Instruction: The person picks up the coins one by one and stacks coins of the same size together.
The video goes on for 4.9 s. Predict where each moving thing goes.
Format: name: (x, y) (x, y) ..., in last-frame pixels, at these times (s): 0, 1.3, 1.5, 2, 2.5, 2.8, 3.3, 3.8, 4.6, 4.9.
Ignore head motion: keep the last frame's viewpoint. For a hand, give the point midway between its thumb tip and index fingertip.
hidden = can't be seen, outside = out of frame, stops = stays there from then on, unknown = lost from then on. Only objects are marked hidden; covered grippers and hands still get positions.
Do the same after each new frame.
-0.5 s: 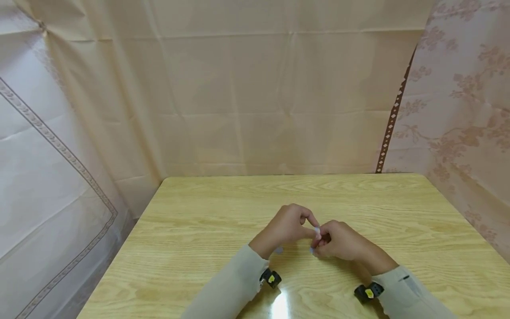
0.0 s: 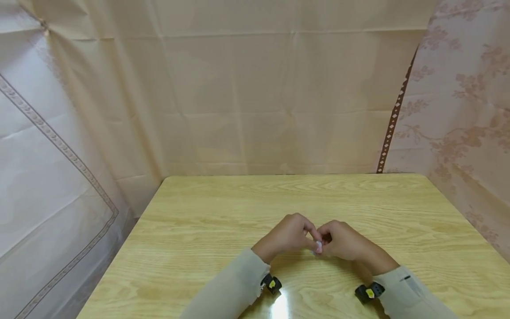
left hand: (322, 248) (320, 247) (320, 248) (319, 247) (319, 246) (319, 245) (318, 245) (316, 246) (309, 251) (309, 250)

